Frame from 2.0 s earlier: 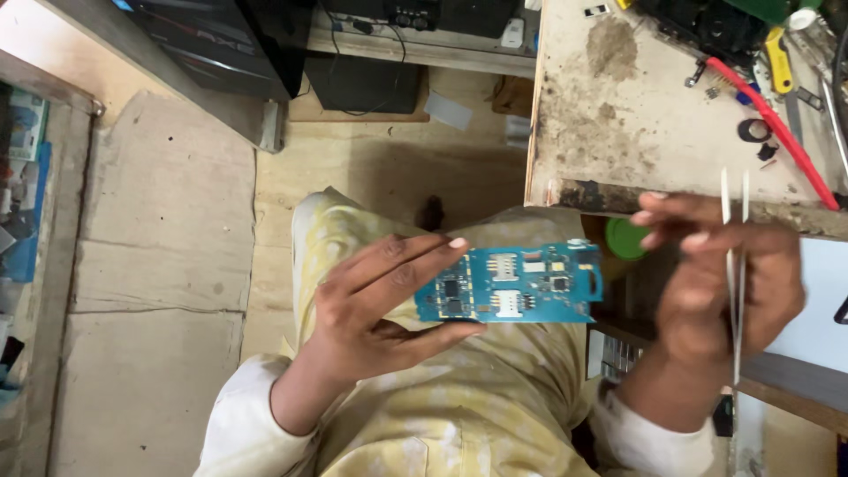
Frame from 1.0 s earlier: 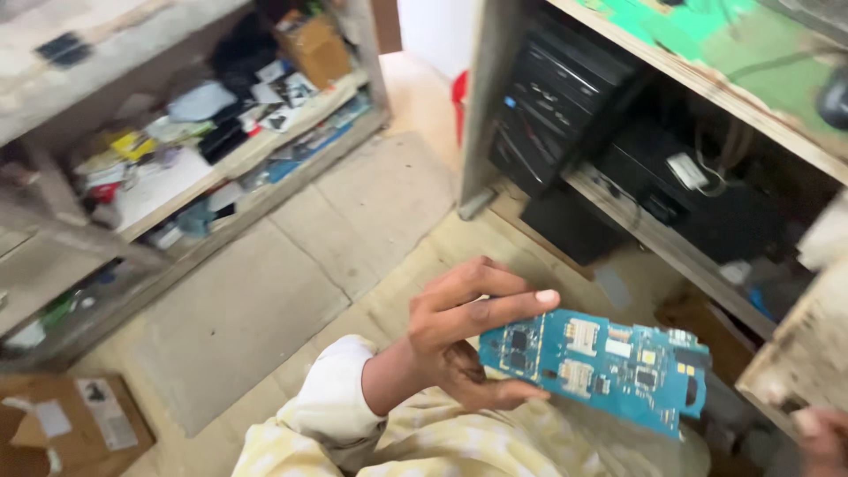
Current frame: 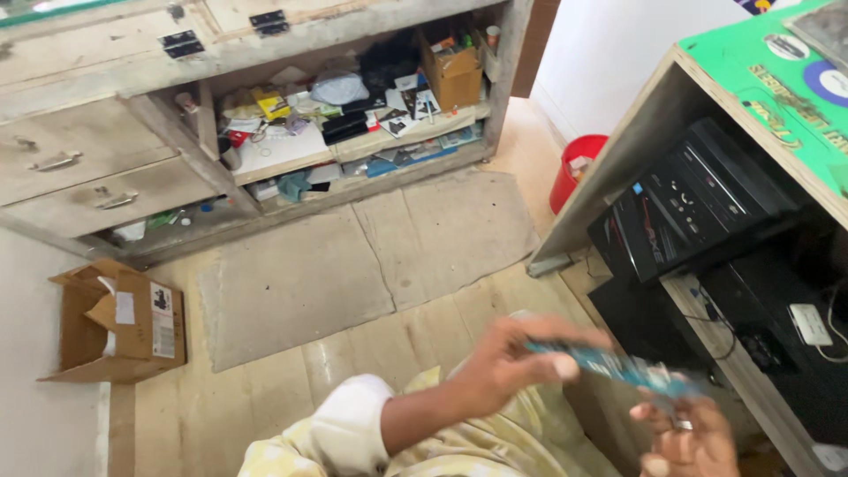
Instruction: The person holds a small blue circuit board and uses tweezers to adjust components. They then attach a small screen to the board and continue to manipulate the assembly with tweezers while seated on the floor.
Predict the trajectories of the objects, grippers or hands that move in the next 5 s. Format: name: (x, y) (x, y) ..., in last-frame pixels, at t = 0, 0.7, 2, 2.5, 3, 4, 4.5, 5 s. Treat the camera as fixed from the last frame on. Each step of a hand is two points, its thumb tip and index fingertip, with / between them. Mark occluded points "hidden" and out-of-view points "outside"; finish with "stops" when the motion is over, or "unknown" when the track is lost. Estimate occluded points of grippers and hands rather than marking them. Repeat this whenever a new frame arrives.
blue circuit board: (612, 367) (647, 415) (641, 388) (644, 320) (680, 132) outside outside outside
left hand: (570, 370)/(596, 346) (597, 393)/(659, 463) (589, 375)/(647, 423) (601, 312)/(651, 347) (686, 181)/(646, 112) outside outside outside
right hand: (649, 444)/(672, 393) (749, 465)/(732, 418) (698, 441)/(695, 434) (689, 313)/(692, 314) (727, 108)/(709, 102) outside outside outside

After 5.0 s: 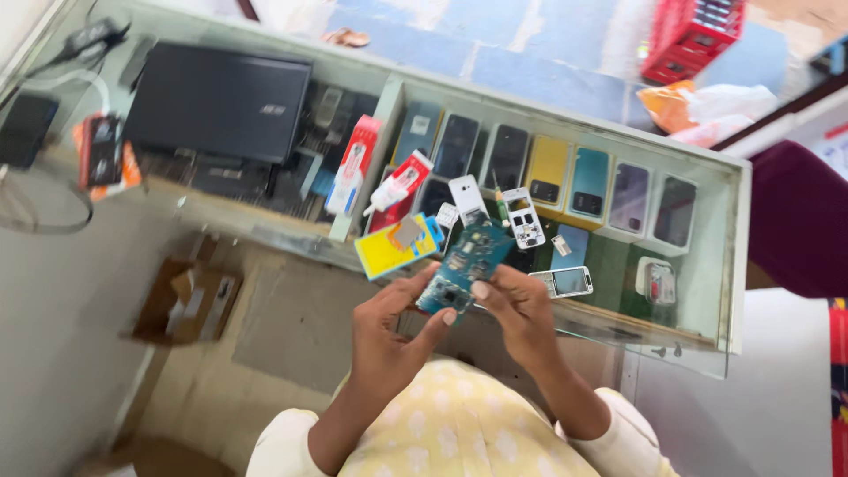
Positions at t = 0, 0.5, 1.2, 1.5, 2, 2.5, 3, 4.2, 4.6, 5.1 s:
blue circuit board: (465, 266) (424, 296) (413, 256) (422, 244) (392, 199) (416, 230) (420, 224) (436, 223) (441, 231) (453, 250)
left hand: (452, 313)/(436, 265) (357, 308)/(364, 272) (387, 269)/(433, 239) (404, 261)/(448, 235) (384, 215)/(414, 199) (399, 237)/(433, 234) (399, 219)/(439, 229) (415, 215)/(452, 221) (419, 226)/(460, 232) (432, 247)/(473, 248)
right hand: (478, 285)/(468, 289) (386, 318)/(403, 299) (446, 272)/(432, 284) (452, 254)/(432, 262) (325, 372)/(311, 363) (292, 398)/(280, 394) (309, 396)/(300, 390) (314, 365)/(301, 363) (351, 359)/(346, 352) unknown

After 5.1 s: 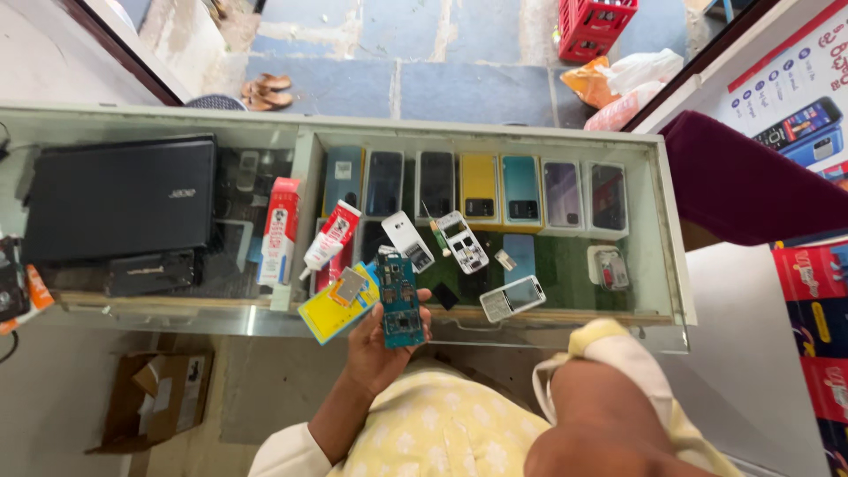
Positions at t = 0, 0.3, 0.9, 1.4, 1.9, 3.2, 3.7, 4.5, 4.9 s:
blue circuit board: (399, 299) (382, 285) (324, 279) (341, 268) (369, 251) (437, 259) (432, 280) (379, 253) (374, 273)
left hand: (376, 303)/(420, 291) (358, 290)/(397, 277) (329, 299)/(358, 273) (353, 290)/(365, 275) (356, 270)/(367, 243) (370, 278)/(361, 287) (354, 271)/(364, 277) (327, 267)/(334, 264) (322, 271)/(330, 264)

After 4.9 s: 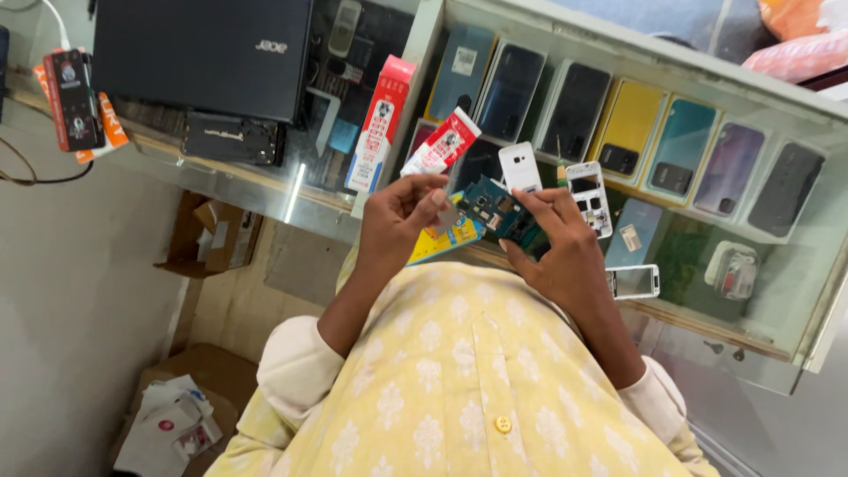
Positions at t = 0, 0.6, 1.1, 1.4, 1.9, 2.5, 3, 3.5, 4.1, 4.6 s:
blue circuit board: (504, 216) (493, 212) (512, 195) (486, 212) (485, 220) (510, 199) (526, 193) (526, 197) (515, 199) (515, 198)
small phone screen with silver back: (447, 213) (447, 213) (447, 213) (445, 214) (443, 215) (441, 199) (445, 184) (459, 199) (469, 186) (471, 187)
left hand: (441, 195)/(447, 184) (447, 189)/(451, 185) (439, 216)/(438, 209) (446, 218)/(444, 210) (453, 235)/(431, 205) (450, 206)/(444, 197) (444, 171)/(460, 158) (469, 189)/(460, 178) (483, 185)/(469, 163) (484, 185)/(472, 165)
right hand: (505, 245)/(515, 191) (518, 216)/(514, 204) (520, 216)/(524, 204) (488, 239)/(492, 225) (490, 246)/(497, 208) (510, 233)/(518, 177) (519, 201)/(528, 172) (517, 197)/(524, 174) (509, 201)/(510, 168) (509, 202)/(512, 159)

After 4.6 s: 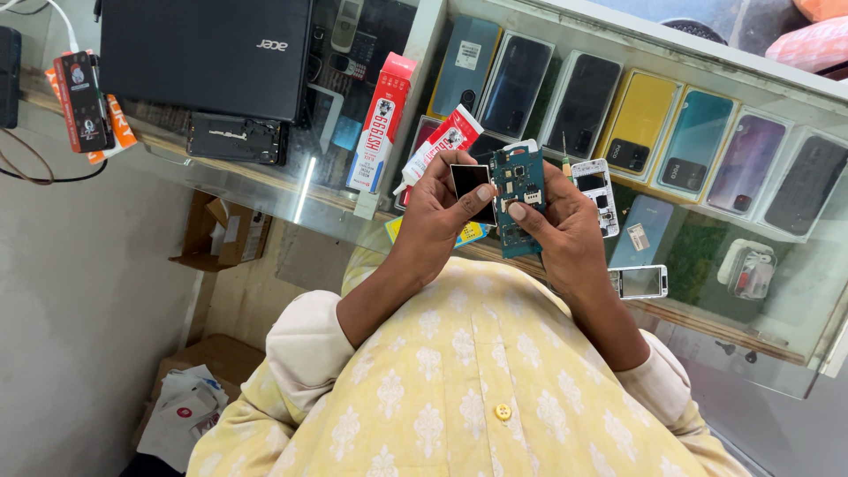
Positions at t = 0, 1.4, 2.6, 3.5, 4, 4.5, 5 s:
left hand: (488, 189)/(476, 168) (491, 184)/(477, 165) (495, 185)/(496, 163) (505, 202)/(507, 145) (492, 188)/(498, 129) (487, 195)/(500, 147) (501, 196)/(500, 155)
right hand: (513, 207)/(517, 161) (518, 196)/(519, 157) (529, 192)/(515, 164) (525, 206)/(535, 145) (512, 210)/(532, 145) (512, 210)/(522, 161) (519, 206)/(530, 153)

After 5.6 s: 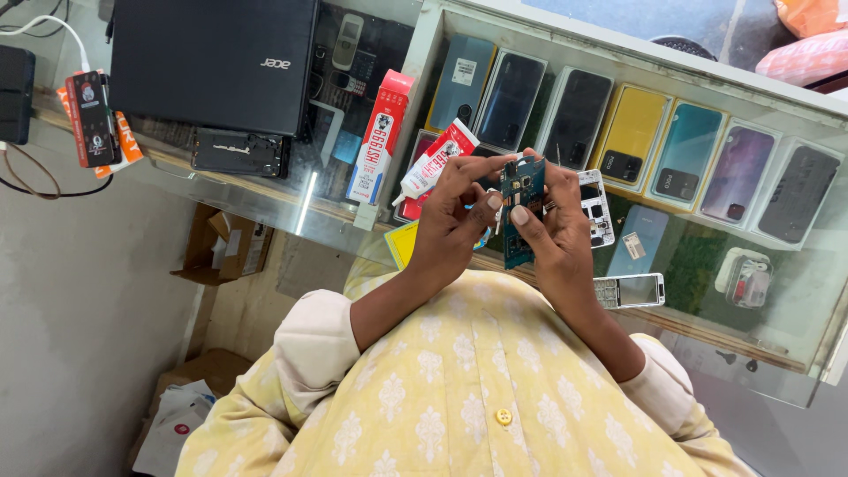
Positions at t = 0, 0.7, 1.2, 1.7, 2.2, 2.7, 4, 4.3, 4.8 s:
blue circuit board: (522, 212) (518, 215) (526, 208) (526, 209) (526, 211) (537, 226) (549, 234) (546, 237) (545, 239)
left hand: (502, 195)/(510, 160) (501, 207)/(502, 160) (503, 209)/(503, 170) (505, 211)/(505, 170) (507, 215)/(514, 161) (514, 220)/(513, 168) (526, 226)/(522, 194) (525, 228)/(522, 201) (528, 236)/(529, 208)
right hand: (517, 207)/(528, 156) (506, 225)/(525, 156) (502, 228)/(537, 150) (500, 225)/(542, 147) (502, 229)/(540, 156) (537, 217)/(540, 192) (538, 225)/(550, 202) (545, 225)/(562, 191) (545, 230)/(551, 208)

